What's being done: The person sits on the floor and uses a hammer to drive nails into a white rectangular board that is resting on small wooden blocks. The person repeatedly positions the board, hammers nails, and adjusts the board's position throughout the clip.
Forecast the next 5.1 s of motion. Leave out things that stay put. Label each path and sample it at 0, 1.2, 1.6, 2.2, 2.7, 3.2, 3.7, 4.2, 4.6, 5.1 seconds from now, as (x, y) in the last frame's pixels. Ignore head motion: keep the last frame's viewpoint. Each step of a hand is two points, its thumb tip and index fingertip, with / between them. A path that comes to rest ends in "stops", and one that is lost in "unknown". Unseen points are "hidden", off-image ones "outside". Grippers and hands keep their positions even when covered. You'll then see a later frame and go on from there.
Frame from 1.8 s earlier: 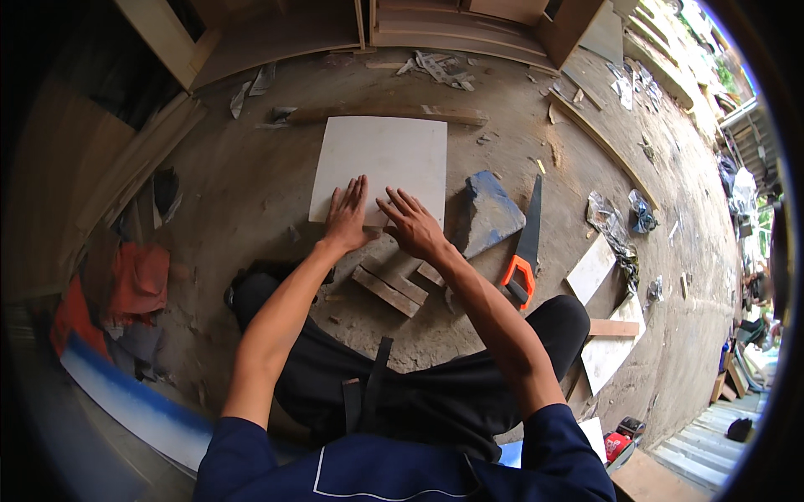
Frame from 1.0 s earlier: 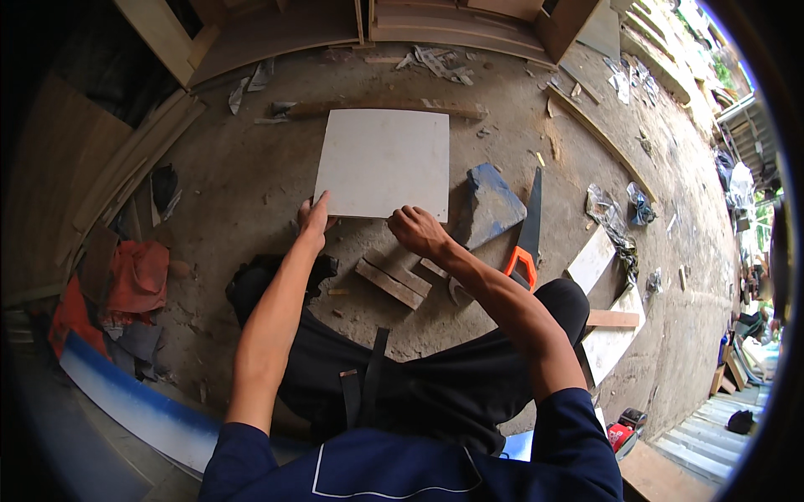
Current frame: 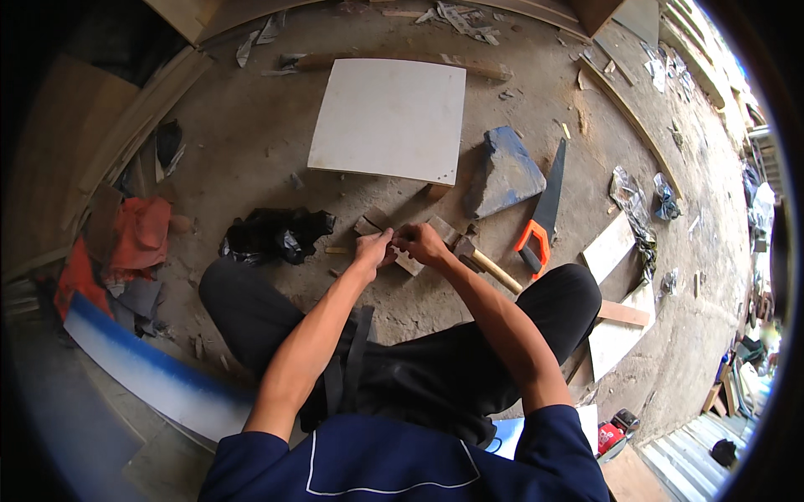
white board with wooden leg: (389, 119) (389, 119) (372, 116) (396, 129) (400, 116) (387, 91) (401, 74) (427, 72) (439, 86) (415, 170)
left hand: (391, 230)/(398, 235) (404, 185)/(399, 176) (299, 143)/(289, 147) (334, 153)/(336, 158) (313, 132)/(320, 135) (296, 112)/(303, 120) (332, 101)/(331, 98) (442, 154)/(400, 130) (260, 124)/(274, 118) (384, 154)/(374, 139)
right hand: (398, 240)/(399, 238) (517, 176)/(517, 175) (509, 162)/(511, 163) (481, 153)/(469, 168) (483, 159)/(492, 133) (467, 151)/(489, 113) (481, 137)/(506, 120) (502, 105)/(495, 94) (540, 103)/(529, 92) (469, 149)/(485, 140)

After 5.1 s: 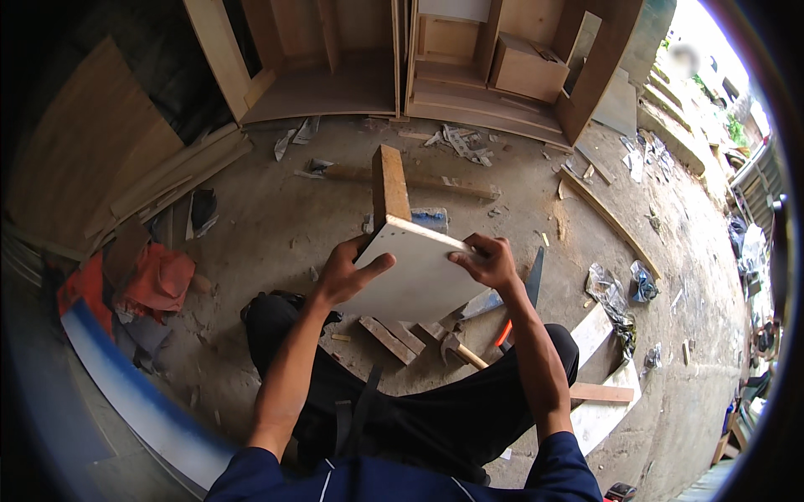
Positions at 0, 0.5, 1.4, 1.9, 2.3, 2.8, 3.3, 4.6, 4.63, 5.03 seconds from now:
white board with wooden leg: (412, 274) (411, 267) (401, 237) (417, 249) (408, 248) stops
wooden-handled claw hammer: (464, 351) (464, 351) (464, 351) (464, 351) (464, 351) (464, 351) (464, 351) (472, 359) (472, 361) (498, 383)
left hand: (392, 258)/(385, 247) (342, 225)/(351, 232) (326, 252)/(351, 235) (355, 284)/(377, 287) (349, 284)/(374, 297) (360, 263)/(357, 276) (354, 255)/(346, 266) (319, 264)/(323, 272) (320, 264)/(324, 272) (346, 258)/(344, 259)
right hand: (451, 258)/(465, 251) (471, 239)/(492, 219) (444, 257)/(445, 254) (464, 260)/(465, 256) (457, 256)/(458, 252) (454, 263)/(451, 277) (446, 266)/(444, 278) (442, 345)/(463, 343) (442, 344)/(463, 343) (478, 362)/(493, 367)

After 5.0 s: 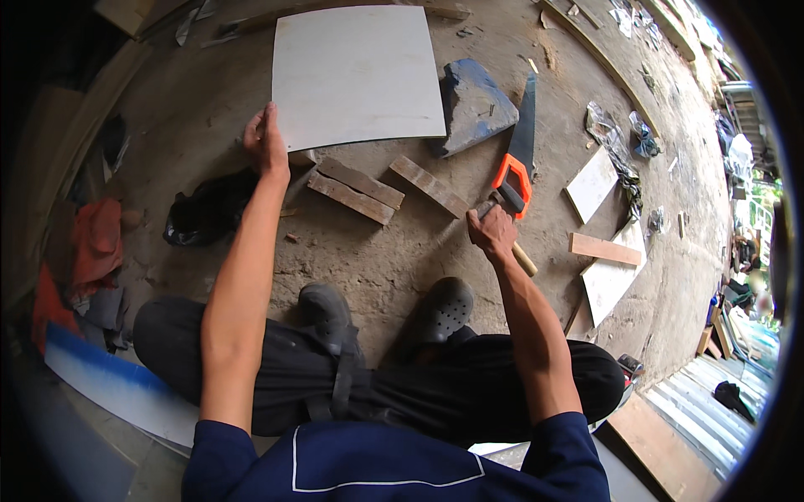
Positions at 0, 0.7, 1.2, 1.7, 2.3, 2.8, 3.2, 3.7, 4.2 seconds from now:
white board with wooden leg: (357, 74) (354, 73) (350, 72) (353, 73) (352, 77) (347, 85) (337, 104) (328, 113) (266, 138)
short wooden block: (428, 186) (428, 186) (422, 168) (416, 151) (419, 150) (416, 161) (415, 181) (408, 184) (362, 177)
left hand: (269, 105)/(269, 110) (269, 93)/(266, 97) (267, 91)/(263, 95) (275, 89)/(263, 95) (292, 93)/(262, 93) (287, 103)/(260, 101) (273, 119)/(252, 118) (267, 136)/(245, 137) (215, 179)/(205, 182)
right hand: (472, 211)/(490, 216) (453, 205)/(465, 185) (429, 196)/(441, 173) (413, 164)/(417, 140) (415, 161)/(416, 135) (410, 169)/(409, 144) (404, 181)/(399, 154) (401, 182)/(393, 158) (367, 179)/(353, 158)

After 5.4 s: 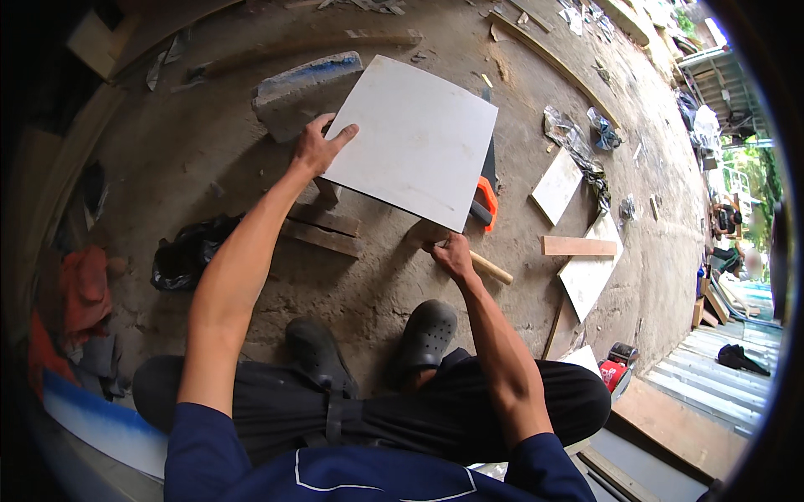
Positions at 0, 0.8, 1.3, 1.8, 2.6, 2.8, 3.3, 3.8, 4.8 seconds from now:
white board with wooden leg: (412, 138) (410, 146) (404, 144) (410, 140) (410, 140) (412, 139) (301, 111) (289, 128) (294, 129)
short wooden block: (433, 237) (431, 238) (432, 234) (432, 232) (432, 231) (434, 231) (363, 184) (343, 197) (373, 189)
left hand: (359, 129)/(344, 122) (356, 131)/(334, 119) (353, 131)/(328, 118) (357, 131)/(334, 130) (343, 126)/(334, 137) (339, 128)/(328, 140) (229, 137)/(231, 154) (228, 145)/(223, 156) (334, 243)/(339, 226)
right hand: (431, 244)/(430, 229) (437, 239)/(440, 219) (431, 234)/(439, 210) (461, 208)/(448, 202) (463, 208)/(452, 202) (467, 210)/(455, 203) (375, 148)/(372, 159) (353, 163)/(360, 174) (357, 204)/(367, 171)

